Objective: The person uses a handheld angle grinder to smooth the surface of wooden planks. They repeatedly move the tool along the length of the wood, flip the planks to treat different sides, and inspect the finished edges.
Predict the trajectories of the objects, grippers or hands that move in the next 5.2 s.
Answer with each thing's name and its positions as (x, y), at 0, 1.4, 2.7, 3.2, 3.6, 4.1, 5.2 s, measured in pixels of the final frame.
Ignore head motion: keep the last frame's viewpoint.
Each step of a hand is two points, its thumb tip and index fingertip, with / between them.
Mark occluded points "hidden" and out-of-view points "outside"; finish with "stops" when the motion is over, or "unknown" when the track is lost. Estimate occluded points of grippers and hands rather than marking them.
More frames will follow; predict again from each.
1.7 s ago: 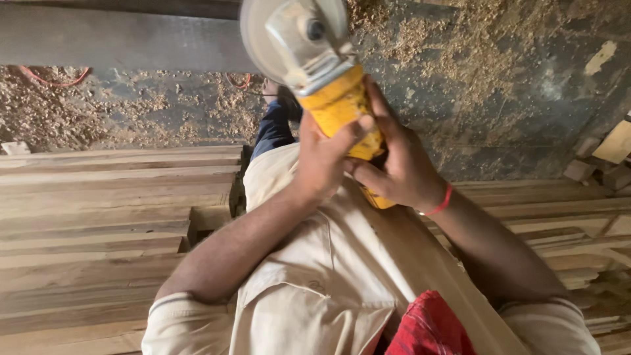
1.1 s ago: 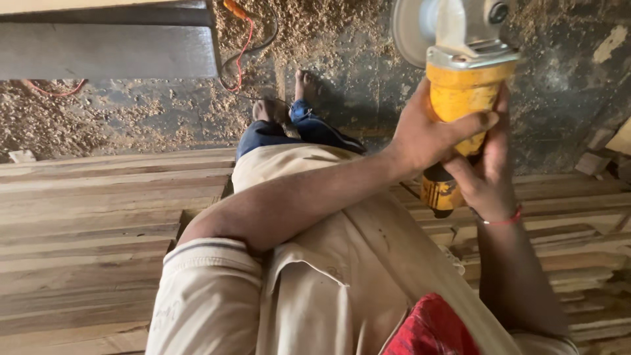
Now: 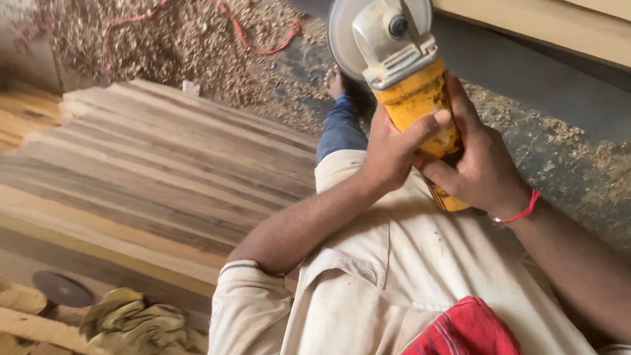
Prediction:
yellow angle grinder: (407, 89) (382, 45) outside outside outside outside outside
left hand: (439, 118)/(436, 87) (413, 57)/(395, 32) outside (513, 1)/outside outside outside outside
right hand: (425, 161)/(455, 72) (400, 136)/(418, 22) (469, 56)/outside (446, 65)/outside (329, 38)/outside (432, 48)/outside outside

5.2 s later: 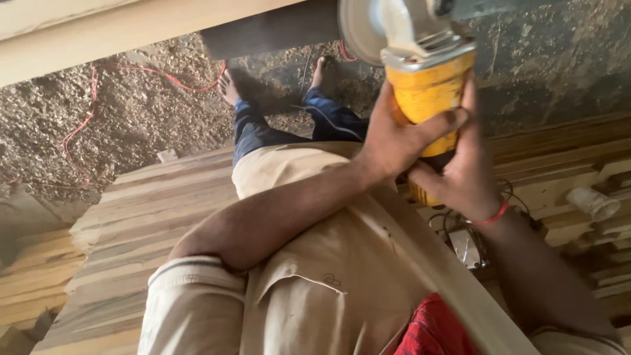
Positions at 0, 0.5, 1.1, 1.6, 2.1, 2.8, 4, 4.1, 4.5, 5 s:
yellow angle grinder: (426, 79) (509, 80) (203, 121) outside (116, 146) (482, 95) (572, 90) (537, 92) (413, 119) (589, 93)
left hand: (457, 118)/(431, 74) (536, 114)/(501, 70) (244, 152)/(229, 115) outside (165, 176)/(161, 134) (512, 138)/(495, 102) (594, 124)/(568, 85) (562, 133)/(551, 97) (445, 159)/(439, 122) (623, 135)/(583, 84)
right hand: (402, 159)/(470, 73) (466, 147)/(552, 77) (245, 195)/(231, 107) (65, 242)/outside (182, 216)/(134, 142) (463, 177)/(535, 98) (524, 158)/(615, 94) (509, 169)/(538, 109) (412, 197)/(465, 119) (535, 178)/outside

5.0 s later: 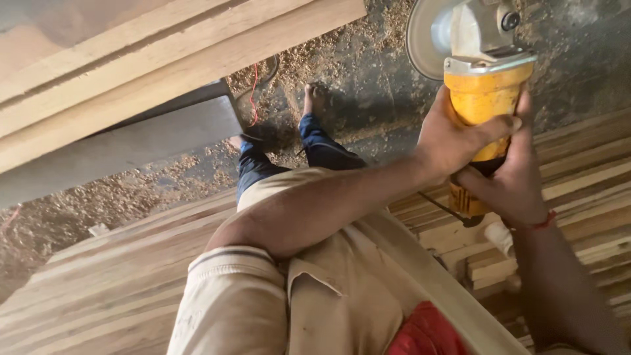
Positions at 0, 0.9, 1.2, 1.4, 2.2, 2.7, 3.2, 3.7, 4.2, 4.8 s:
yellow angle grinder: (481, 87) (285, 125) (199, 149) (224, 137) (443, 81) (314, 114) (425, 76) (348, 101) (218, 134) (432, 85)
left hand: (516, 120)/(483, 82) (319, 155)/(300, 114) (242, 172)/(231, 140) (266, 163)/(259, 137) (478, 114)/(449, 73) (358, 141)/(350, 113) (459, 110)/(434, 73) (384, 134)/(366, 90) (259, 159)/(254, 123) (467, 126)/(435, 76)
right hand: (451, 168)/(517, 82) (300, 198)/(309, 112) (248, 216)/(231, 134) (267, 207)/(256, 121) (418, 160)/(475, 67) (332, 191)/(345, 105) (400, 156)/(453, 65) (350, 178)/(383, 89) (262, 205)/(251, 120) (405, 166)/(448, 83)

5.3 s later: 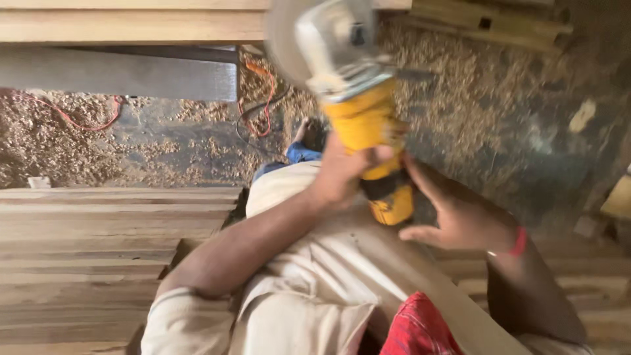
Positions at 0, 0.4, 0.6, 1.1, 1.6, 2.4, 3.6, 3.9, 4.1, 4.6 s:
yellow angle grinder: (357, 104) (66, 144) (40, 196) (119, 249) (90, 269) (83, 268) (86, 266) (88, 266) (93, 263) (93, 263)
long grooved wooden plank: (177, 20) (177, 20) (177, 20) outside outside outside outside outside outside (18, 35)
left hand: (383, 153)/(390, 122) (99, 156)/(110, 112) (59, 194)/(64, 159) (122, 244)/(124, 224) (84, 265)/(91, 248) (79, 262)/(86, 247) (80, 263)/(88, 246) (82, 263)/(91, 246) (86, 261)/(95, 244) (86, 261)/(96, 245)
right hand: (401, 235)/(411, 150) (282, 74)/outside (291, 4)/outside (227, 20)/(243, 0) (70, 57)/(99, 63) outside outside outside outside (155, 56)/(163, 46)

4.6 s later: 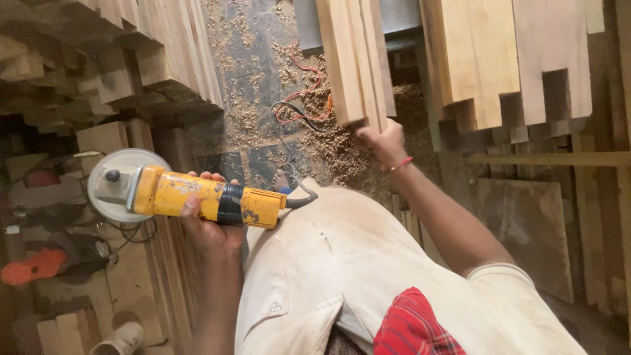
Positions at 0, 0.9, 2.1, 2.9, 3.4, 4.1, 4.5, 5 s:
yellow angle grinder: (183, 195) (194, 203) (251, 105) (329, 100) (317, 85) (292, 30) (306, 59) (389, 173)
long grooved wooden plank: (355, 57) (376, 73) (488, 105) (416, 136) stops
left hand: (193, 197)/(191, 176) (207, 205)/(205, 184) (282, 133)/(292, 112) (344, 133)/(345, 103) (331, 109)/(335, 84) (303, 42)/(314, 34) (314, 71)/(321, 60) (395, 188)/(399, 176)
right hand: (360, 132)/(363, 127) (380, 165)/(378, 168) (486, 199)/(526, 186) (310, 198)/(322, 168) (298, 151)/(348, 73) (277, 96)/(323, 33) (290, 118)/(335, 58) (373, 214)/(407, 174)

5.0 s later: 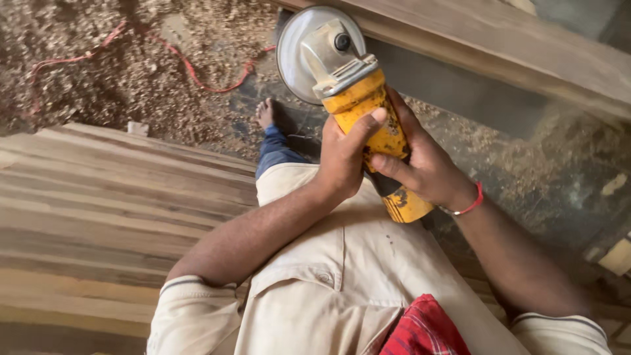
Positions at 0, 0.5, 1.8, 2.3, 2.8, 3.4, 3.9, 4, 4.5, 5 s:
yellow angle grinder: (360, 106) (540, 144) outside (389, 101) outside (131, 41) (120, 11) (130, 14) (270, 57) (390, 98)
left hand: (377, 116)/(379, 96) (563, 160)/(557, 146) outside (411, 115)/(412, 100) outside (167, 71)/(174, 42) (150, 37)/(164, 13) (157, 43)/(172, 17) (301, 89)/(298, 65) (417, 124)/(409, 97)
right hand: (374, 161)/(384, 87) (547, 197)/(568, 134) (630, 223)/outside (405, 160)/(414, 85) (128, 35)/outside (163, 104)/outside (161, 80)/outside (171, 87)/outside (278, 114)/(286, 30) (390, 144)/(426, 83)

